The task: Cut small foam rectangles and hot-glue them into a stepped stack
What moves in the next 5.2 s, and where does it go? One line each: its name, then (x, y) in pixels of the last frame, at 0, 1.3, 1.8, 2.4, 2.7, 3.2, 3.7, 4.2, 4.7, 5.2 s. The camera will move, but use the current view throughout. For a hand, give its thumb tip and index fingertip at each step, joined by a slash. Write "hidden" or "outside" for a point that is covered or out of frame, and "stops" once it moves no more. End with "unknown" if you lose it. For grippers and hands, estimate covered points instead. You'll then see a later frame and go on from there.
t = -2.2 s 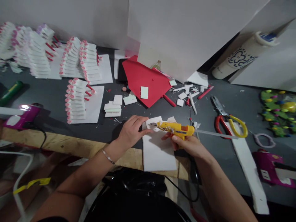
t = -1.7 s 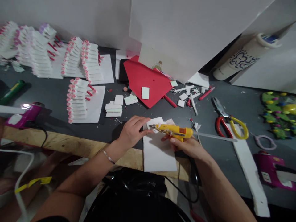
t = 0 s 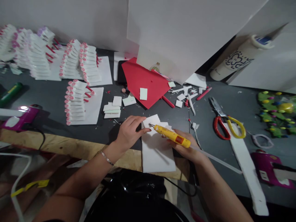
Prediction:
yellow hot glue gun: (173, 136) (177, 134) (180, 132) (178, 131) (177, 132) (179, 133) (176, 132) (184, 132) (175, 136) (173, 137)
right hand: (166, 140)/(165, 142) (169, 136)/(168, 137) (171, 134)/(172, 136) (171, 134)/(173, 136) (171, 135)/(170, 135) (171, 134)/(172, 133) (171, 134)/(171, 133) (174, 133)/(173, 132) (168, 138)/(168, 137) (168, 138)/(165, 136)

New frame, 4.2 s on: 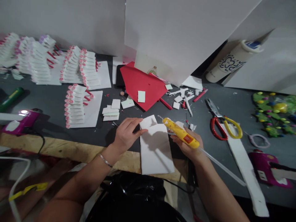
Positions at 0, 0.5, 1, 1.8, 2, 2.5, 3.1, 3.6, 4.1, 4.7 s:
yellow hot glue gun: (181, 133) (173, 137) (171, 138) (170, 141) (174, 136) (174, 136) (175, 136) (169, 142) stops
right hand: (171, 135)/(170, 134) (166, 139)/(166, 139) (166, 140)/(164, 137) (166, 143)/(163, 141) (168, 139)/(167, 137) (167, 140)/(166, 139) (167, 140)/(167, 138) (165, 143)/(164, 142) (166, 141)/(167, 143) (167, 140)/(167, 141)

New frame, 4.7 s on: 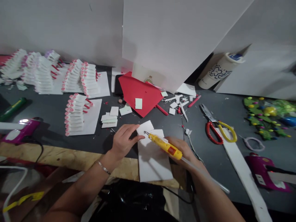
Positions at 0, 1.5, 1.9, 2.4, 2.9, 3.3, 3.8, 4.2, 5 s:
yellow hot glue gun: (166, 146) (166, 144) (167, 144) (167, 144) (170, 140) (182, 132) (176, 129) (173, 132) (173, 131)
white foam rectangle: (145, 128) (147, 130) (147, 130) (147, 129) (146, 129) (147, 130) (150, 136) (151, 140) (151, 140)
left hand: (145, 137)/(140, 127) (146, 140)/(143, 129) (146, 141)/(143, 129) (146, 139)/(143, 129) (146, 139)/(142, 128) (146, 139)/(142, 128) (149, 146)/(146, 133) (153, 154)/(143, 139) (109, 123)/(108, 117)
right hand: (165, 146)/(164, 146) (161, 146)/(169, 151) (162, 146)/(169, 151) (162, 146)/(167, 149) (164, 143)/(171, 148) (172, 135)/(175, 139) (168, 135)/(165, 132) (164, 139)/(162, 136) (165, 138)/(162, 136)

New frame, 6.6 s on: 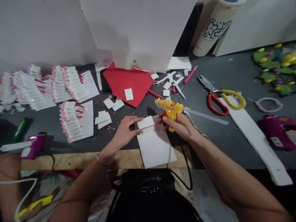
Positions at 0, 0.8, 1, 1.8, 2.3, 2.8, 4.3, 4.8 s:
yellow hot glue gun: (170, 110) (171, 109) (171, 109) (167, 112) (165, 113) (165, 113) (172, 110) (175, 108)
left hand: (141, 131)/(143, 119) (144, 130)/(143, 119) (144, 129)/(143, 119) (145, 130)/(143, 119) (146, 131)/(144, 120) (143, 126)/(144, 120) (138, 124)/(143, 122) (145, 130)/(141, 122)
right hand: (160, 117)/(160, 117) (161, 116)/(161, 117) (162, 116)/(161, 117) (158, 120)/(157, 120) (156, 122)/(154, 122) (156, 123)/(154, 123) (161, 116)/(161, 116) (165, 114)/(165, 114)

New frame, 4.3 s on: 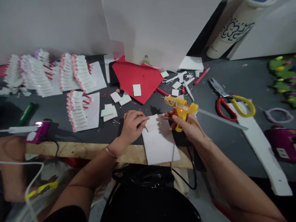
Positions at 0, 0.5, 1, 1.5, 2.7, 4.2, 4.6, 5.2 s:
yellow hot glue gun: (182, 109) (185, 107) (186, 108) (186, 109) (176, 112) (182, 109) (185, 114) (170, 125)
white foam rectangle with pale green backing: (107, 112) (107, 112) (108, 111) (109, 109) (156, 120) (158, 118) (143, 107) (140, 103)
left hand: (144, 120)/(148, 118) (150, 127)/(146, 119) (119, 115)/(120, 107) (106, 113)/(110, 107) (154, 122)/(155, 117) (152, 124)/(153, 115) (141, 115)/(138, 106) (140, 112)/(136, 103)
right hand: (170, 114)/(169, 114) (174, 113)/(173, 112) (174, 114)/(174, 113) (174, 114)/(174, 114) (161, 123)/(163, 119) (165, 117)/(166, 117) (180, 118)/(173, 121) (167, 133)/(168, 138)

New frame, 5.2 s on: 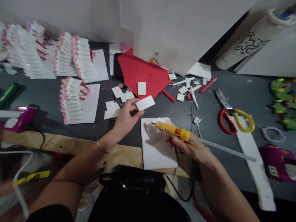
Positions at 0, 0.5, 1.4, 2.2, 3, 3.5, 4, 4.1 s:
yellow hot glue gun: (173, 131) (173, 131) (178, 129) (178, 131) (174, 132) (196, 119) (191, 117) (194, 117)
white foam rectangle: (152, 126) (152, 126) (154, 125) (152, 115) (155, 115) (154, 115) (164, 122) (166, 122)
left hand: (142, 112)/(140, 102) (143, 114)/(142, 104) (148, 129)/(145, 123) (145, 119)/(144, 115) (149, 121)/(151, 113) (147, 117)/(149, 111) (154, 126)/(157, 116) (155, 127)/(157, 119)
right hand: (170, 139)/(168, 143) (170, 139)/(173, 147) (175, 136)/(176, 146) (173, 141)/(169, 142) (167, 141)/(166, 141) (190, 123)/(182, 126) (171, 126)/(176, 121) (172, 125)/(178, 121)

